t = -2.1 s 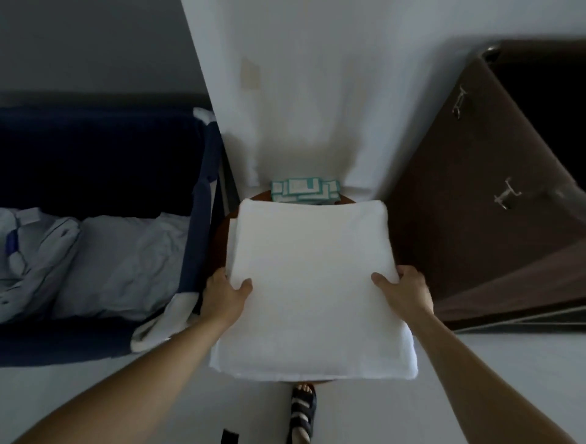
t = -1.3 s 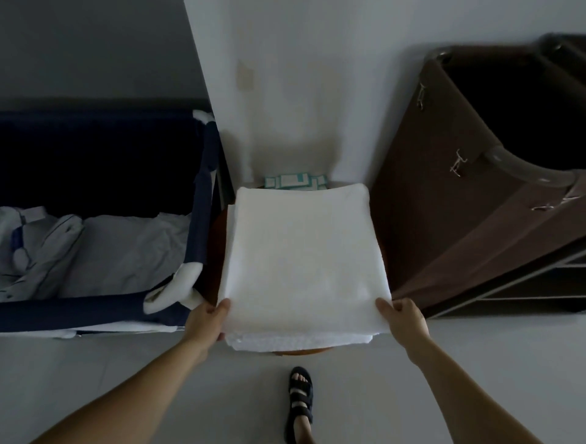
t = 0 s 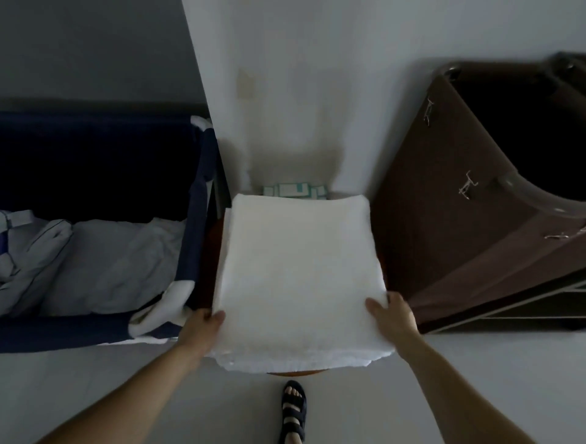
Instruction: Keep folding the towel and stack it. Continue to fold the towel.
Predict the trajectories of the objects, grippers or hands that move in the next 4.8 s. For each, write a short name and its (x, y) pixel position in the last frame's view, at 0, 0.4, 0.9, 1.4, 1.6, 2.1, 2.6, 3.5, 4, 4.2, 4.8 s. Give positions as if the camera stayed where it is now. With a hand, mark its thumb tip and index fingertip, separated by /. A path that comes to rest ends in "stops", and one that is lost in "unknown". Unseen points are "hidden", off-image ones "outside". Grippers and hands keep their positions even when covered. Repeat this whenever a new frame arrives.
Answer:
white towel: (300, 276) (301, 278) (289, 244) stops
white towel: (139, 267) (139, 267) (139, 267) (139, 267) (139, 267) (139, 267) (139, 267) (97, 213) (47, 99) (59, 65) outside
left hand: (222, 312)/(221, 316) (230, 312)/(216, 294) (283, 303)/(266, 270) (244, 235)/(225, 207) (182, 230)/(163, 202) (99, 237)/(92, 224) (129, 269)/(125, 261) (124, 227)/(110, 190) (50, 42)/(32, 17) outside outside
right hand: (367, 299)/(381, 298) (362, 290)/(385, 268) (319, 294)/(329, 264) (260, 244)/(273, 215) (206, 220)/(217, 190) (118, 240)/(131, 215) (160, 291)/(173, 255) (113, 195)/(112, 190) (71, 122)/(107, 48) (95, 117)/(140, 56) outside

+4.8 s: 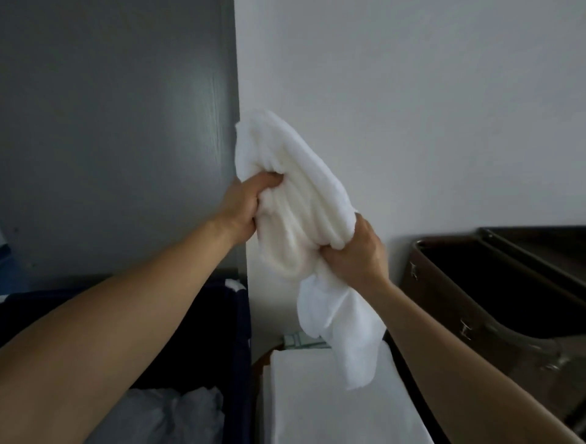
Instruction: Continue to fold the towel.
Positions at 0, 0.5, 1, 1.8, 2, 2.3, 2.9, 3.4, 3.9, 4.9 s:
white towel: (311, 238) (344, 407) (333, 424) (359, 378) (362, 379) (364, 376) (364, 382) (366, 370) (376, 356) (388, 346)
left hand: (284, 180)/(282, 172) (330, 443)/(349, 411) (314, 386)/(297, 370) (354, 320)/(362, 308) (361, 281)/(354, 280) (346, 266)/(352, 273) (349, 272)/(356, 286) (369, 290)/(349, 298) (332, 334)/(323, 319) (335, 294)/(329, 307)
right hand: (324, 242)/(342, 218) (375, 362)/(371, 343) (329, 398)/(334, 375) (359, 276)/(357, 275) (359, 271)/(362, 272) (360, 263)/(361, 264) (355, 270)/(362, 269) (378, 235)/(379, 239) (419, 209)/(419, 215) (451, 185)/(447, 191)

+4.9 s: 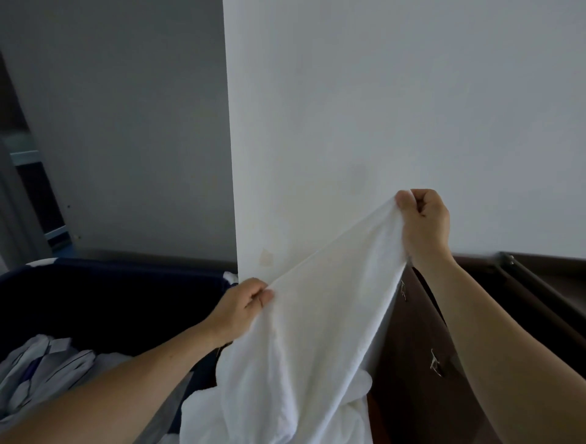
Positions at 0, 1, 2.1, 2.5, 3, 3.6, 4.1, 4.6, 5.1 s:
white towel: (302, 352) (299, 348) (283, 365) (276, 373) (268, 367) (267, 356) (271, 351) (280, 360) (273, 385)
left hand: (270, 292)/(265, 305) (260, 292)/(258, 303) (257, 315)/(246, 320) (205, 340)/(217, 327) (181, 316)/(184, 326) (197, 292)/(192, 294) (183, 259)/(198, 263) (213, 254)/(218, 263) (267, 277)/(290, 287)
right hand: (404, 191)/(403, 198) (432, 193)/(432, 192) (318, 241)/(322, 252) (349, 227)/(349, 237) (375, 231)/(376, 240) (367, 227)/(367, 236) (375, 233)/(377, 246) (372, 233)/(374, 239) (279, 270)/(276, 283)

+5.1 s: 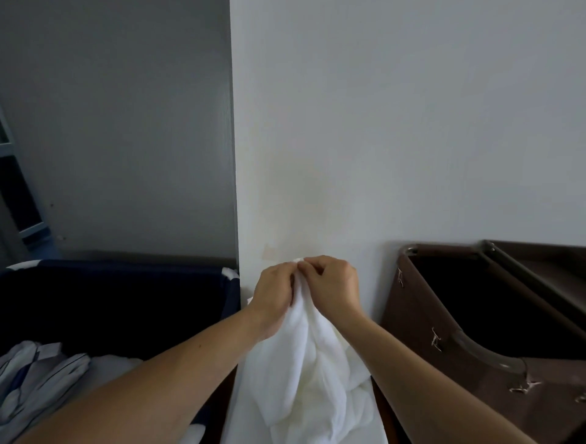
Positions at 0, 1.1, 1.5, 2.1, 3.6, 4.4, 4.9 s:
white towel: (307, 366) (281, 317) (311, 297) (301, 347) (276, 276) (315, 251) (334, 224)
left hand: (292, 268)/(314, 277) (260, 207)/(270, 212) (270, 148)/(278, 156) (233, 222)/(239, 229) (171, 95)/(173, 105) (219, 94)/(226, 100) (220, 71)/(223, 84)
right hand: (304, 262)/(300, 274) (315, 280)/(309, 270) (314, 273)/(309, 241) (355, 338)/(350, 314) (458, 107)/(448, 93) (442, 124)/(451, 125) (474, 89)/(473, 89)

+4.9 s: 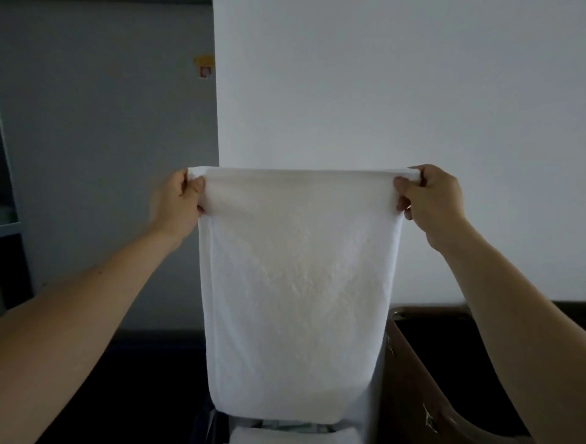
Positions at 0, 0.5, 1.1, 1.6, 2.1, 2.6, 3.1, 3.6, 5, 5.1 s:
white towel: (298, 298) (295, 361) (301, 296) outside outside (287, 294) outside outside outside outside
left hand: (197, 174)/(200, 183) (219, 250)/(221, 252) (194, 172)/(197, 171) (137, 337)/(149, 335) (191, 340)/(197, 340) (190, 177)/(196, 179) (130, 357)/(141, 359) outside (241, 421)/(235, 417) (239, 426)/(229, 418)
right hand: (400, 180)/(399, 180) (376, 255)/(375, 257) (399, 177)/(398, 173) (413, 340)/(414, 343) (392, 352)/(392, 353) (393, 180)/(393, 175) (427, 353)/(422, 348) outside (354, 424)/(361, 425) (353, 431)/(367, 428)

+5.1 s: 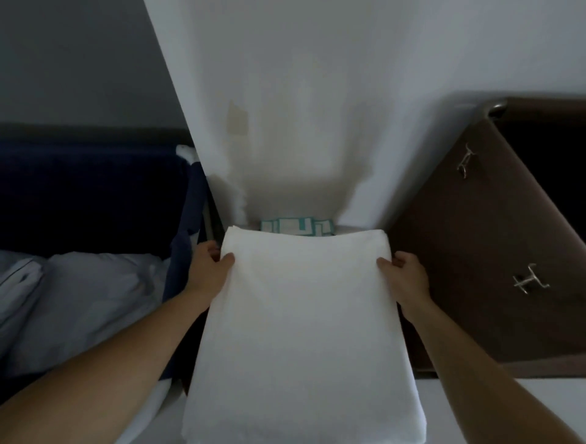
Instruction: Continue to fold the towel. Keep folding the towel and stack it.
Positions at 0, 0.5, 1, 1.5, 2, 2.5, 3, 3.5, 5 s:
white towel: (305, 334) (302, 338) (304, 346) (303, 343) (312, 347) (307, 361) (308, 363) (308, 363) hidden
left hand: (231, 255)/(217, 244) (223, 364)/(201, 345) (221, 393)/(207, 399) (227, 388)/(216, 398) (207, 346)/(204, 343) (225, 401)/(191, 382) (278, 395)/(261, 344) (251, 378)/(238, 330) (118, 327)/(130, 313)
right hand: (378, 261)/(392, 255) (382, 369)/(393, 374) (393, 390)/(409, 402) (374, 387)/(388, 376) (416, 342)/(425, 337) (391, 388)/(421, 367) (328, 404)/(341, 353) (315, 397)/(334, 337) (154, 350)/(162, 329)

